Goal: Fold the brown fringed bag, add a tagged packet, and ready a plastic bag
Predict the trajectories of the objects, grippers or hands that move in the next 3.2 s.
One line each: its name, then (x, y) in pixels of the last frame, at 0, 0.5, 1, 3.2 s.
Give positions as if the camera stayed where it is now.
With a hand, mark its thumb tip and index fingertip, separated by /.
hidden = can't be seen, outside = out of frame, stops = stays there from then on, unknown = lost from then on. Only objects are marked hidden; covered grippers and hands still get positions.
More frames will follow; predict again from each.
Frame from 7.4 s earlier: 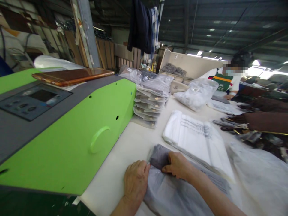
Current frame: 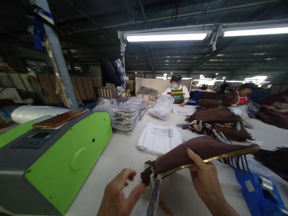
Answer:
brown fringed bag: (198, 154) (170, 182) (162, 160) (157, 200)
slim plastic packet with tag: (154, 197) (134, 178) (121, 166) (92, 183)
left hand: (152, 189)/(142, 166) (142, 155)/(143, 159) (134, 142)/(135, 144) outside
right hand: (189, 149)/(190, 146) (195, 191)/(187, 166) (191, 156)/(189, 159) (173, 196)/(171, 180)

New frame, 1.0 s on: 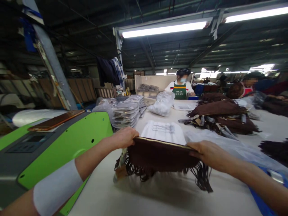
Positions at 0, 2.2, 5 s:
brown fringed bag: (162, 157) (159, 197) (148, 181)
slim plastic packet with tag: (121, 165) (92, 184) (92, 184)
left hand: (132, 141)/(133, 142) outside (110, 174)/(110, 179)
right hand: (192, 152)/(190, 155) (175, 193)/(173, 177) (148, 187)/(144, 169)

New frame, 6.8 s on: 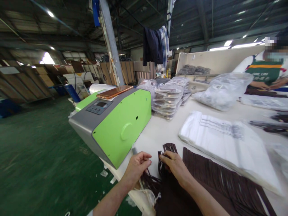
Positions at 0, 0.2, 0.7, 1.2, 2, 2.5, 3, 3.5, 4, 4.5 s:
brown fringed bag: (194, 191) (192, 190) (191, 191) (192, 191) (191, 193) (192, 195) (192, 193) (193, 196) (198, 199) (202, 204)
slim plastic packet with tag: (136, 157) (136, 157) (136, 157) (136, 157) (136, 157) (136, 157) (141, 174) (140, 174) (140, 175) (114, 198)
left hand: (152, 163)/(151, 158) (156, 159)/(156, 154) (151, 174)/(149, 170) (154, 165)/(150, 159) (160, 160)/(160, 162) (162, 160)/(165, 161) (137, 162)/(138, 161) (139, 179)/(145, 168) (138, 199)/(144, 166) outside
right hand: (159, 157)/(162, 162) (149, 175)/(149, 170) (159, 161)/(159, 164) (151, 171)/(151, 172) (150, 154)/(149, 151) (154, 176)/(149, 156) (151, 165)/(145, 157) (161, 186)/(152, 176) outside/(154, 206) outside/(150, 202)

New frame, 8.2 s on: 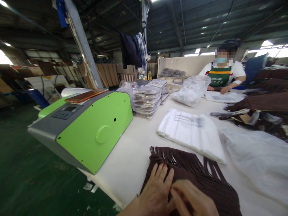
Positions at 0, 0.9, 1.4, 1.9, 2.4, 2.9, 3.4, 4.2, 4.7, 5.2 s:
brown fringed bag: (187, 186) (185, 185) (186, 188) (185, 187) (183, 186) (185, 187) (185, 188) (183, 185) (183, 197) (185, 186)
right hand: (172, 182)/(168, 179) (168, 154)/(169, 153) (166, 143)/(167, 145) (163, 149)/(163, 146) (165, 152)/(164, 147) (168, 161)/(167, 155) (166, 152)/(165, 147) (160, 166)/(156, 162) (247, 207)/(244, 204) (219, 171)/(210, 175)

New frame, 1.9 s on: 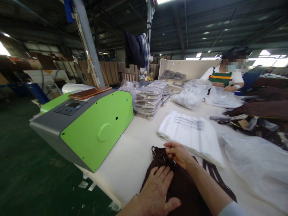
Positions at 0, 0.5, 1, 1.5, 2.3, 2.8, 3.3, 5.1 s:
brown fringed bag: (185, 187) (184, 186) (186, 187) (186, 188) (185, 185) (183, 197) (186, 186) (192, 204)
right hand: (165, 149)/(165, 146) (167, 152)/(166, 147) (170, 161)/(168, 155) (168, 152)/(167, 146) (162, 166)/(158, 161) (246, 209)/(243, 206) (219, 173)/(211, 177) unknown

